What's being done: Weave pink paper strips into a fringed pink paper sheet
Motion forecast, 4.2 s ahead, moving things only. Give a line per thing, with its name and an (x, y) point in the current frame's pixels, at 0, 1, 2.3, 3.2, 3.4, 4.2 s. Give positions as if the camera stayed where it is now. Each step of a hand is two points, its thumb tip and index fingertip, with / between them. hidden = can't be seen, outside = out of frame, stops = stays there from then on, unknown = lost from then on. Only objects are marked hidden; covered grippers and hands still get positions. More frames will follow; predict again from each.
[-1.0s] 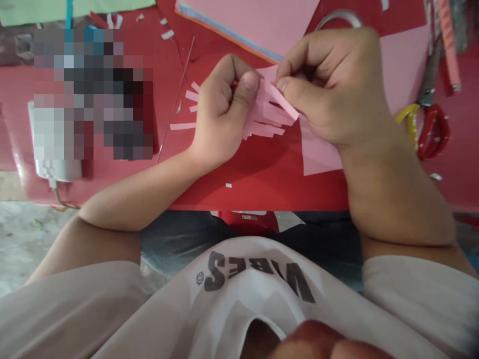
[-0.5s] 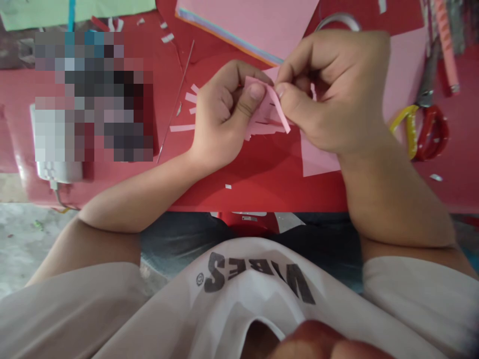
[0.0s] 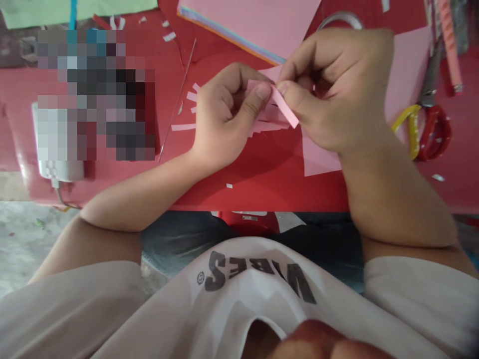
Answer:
fringed pink paper sheet: (263, 105) (252, 101) (258, 48) (260, 37) (258, 40) (259, 57)
pink paper strip: (284, 105) (268, 106) hidden outside outside (262, 1)
left hand: (271, 89)/(271, 95) (261, 85)/(263, 93) (241, 66)/(245, 60) (253, 70)/(262, 51) (257, 75)/(262, 51) (257, 83)/(261, 71)
right hand: (282, 89)/(280, 96) (271, 96)/(267, 94) (323, 24)/(312, 61) (269, 83)/(273, 103) (283, 77)/(287, 98) (305, 76)/(313, 94)

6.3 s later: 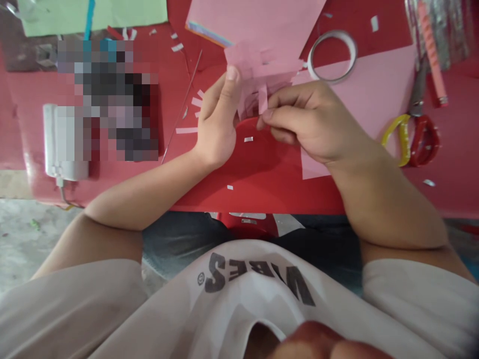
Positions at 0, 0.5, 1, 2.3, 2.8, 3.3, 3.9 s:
fringed pink paper sheet: (256, 70) (255, 74) (259, 84) (252, 72) (265, 80) (270, 96) (261, 83)
pink paper strip: (263, 92) (259, 82) (259, 87) (248, 78) (267, 94) hidden hidden
left hand: (237, 49)/(232, 107) (234, 59)/(236, 109) (236, 67)/(241, 106) unknown
right hand: (260, 117)/(267, 132) (263, 111)/(266, 127) (295, 83)/(289, 64) (282, 93)/(296, 65) (296, 82)/(310, 36) (301, 89)/(305, 16) (287, 104)/(296, 37)

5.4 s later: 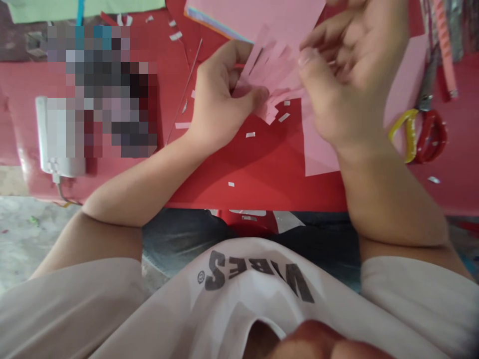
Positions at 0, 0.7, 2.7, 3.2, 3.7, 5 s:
fringed pink paper sheet: (269, 75) (267, 69) (266, 60) stops
left hand: (263, 95)/(270, 67) (259, 89)/(261, 61) (278, 91)/(277, 78) (277, 89)/(272, 92) (269, 84)/(267, 88) (274, 86)/(273, 83)
right hand: (297, 61)/(316, 12) (294, 75)/(301, 33) (298, 51)/(296, 58) (293, 60)/(294, 64) unknown

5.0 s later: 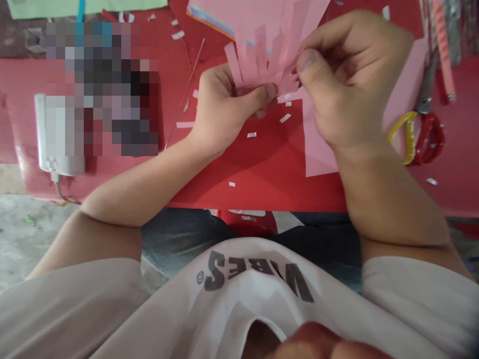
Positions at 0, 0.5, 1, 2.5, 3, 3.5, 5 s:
fringed pink paper sheet: (267, 60) (269, 50) (274, 45) hidden (269, 68) (269, 70) (272, 56)
left hand: (277, 86)/(276, 84) (276, 75)/(278, 80) (275, 76)/(268, 73) unknown
right hand: (298, 54)/(295, 61) (298, 61)/(296, 66) (286, 67)/(293, 75) (320, 59)/(308, 43) (275, 93)/(276, 79) (273, 94)/(272, 87) unknown

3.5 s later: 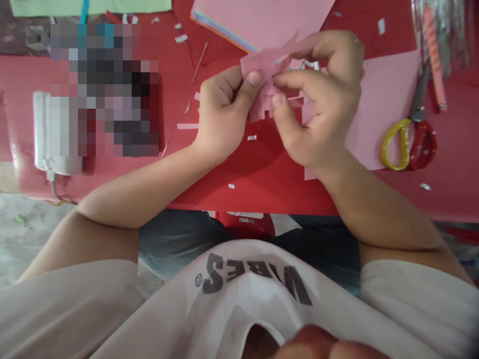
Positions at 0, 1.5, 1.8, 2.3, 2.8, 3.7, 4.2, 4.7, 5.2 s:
fringed pink paper sheet: (271, 76) (275, 63) (288, 76) (292, 91) (293, 95) (283, 99) (281, 100) (285, 66) (274, 47)
left hand: (266, 66)/(257, 103) (282, 98)/(274, 87) (288, 117)/(285, 99) (290, 130)/(281, 113) (304, 135)/(291, 136) (286, 116)/(289, 109) (285, 113)/(286, 117) (277, 85)/(269, 96) (269, 75)/(260, 74)

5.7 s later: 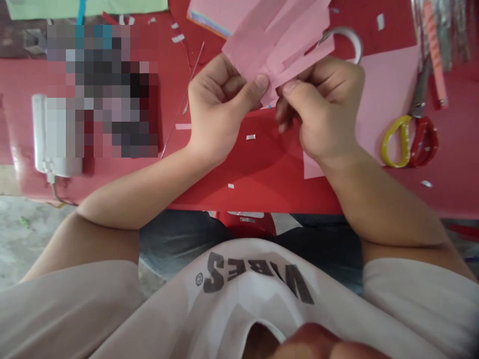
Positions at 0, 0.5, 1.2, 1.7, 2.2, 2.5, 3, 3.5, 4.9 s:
fringed pink paper sheet: (271, 48) (272, 52) (272, 49) (273, 50) (274, 57) (275, 60) (274, 64) stops
right hand: (280, 81)/(283, 102) (284, 78)/(294, 100) (298, 86)/(293, 75) (288, 83)/(285, 84) (281, 83)/(283, 84) (285, 81)/(279, 80) (277, 85)/(275, 83) (280, 88)/(280, 89) (275, 98)/(286, 51)

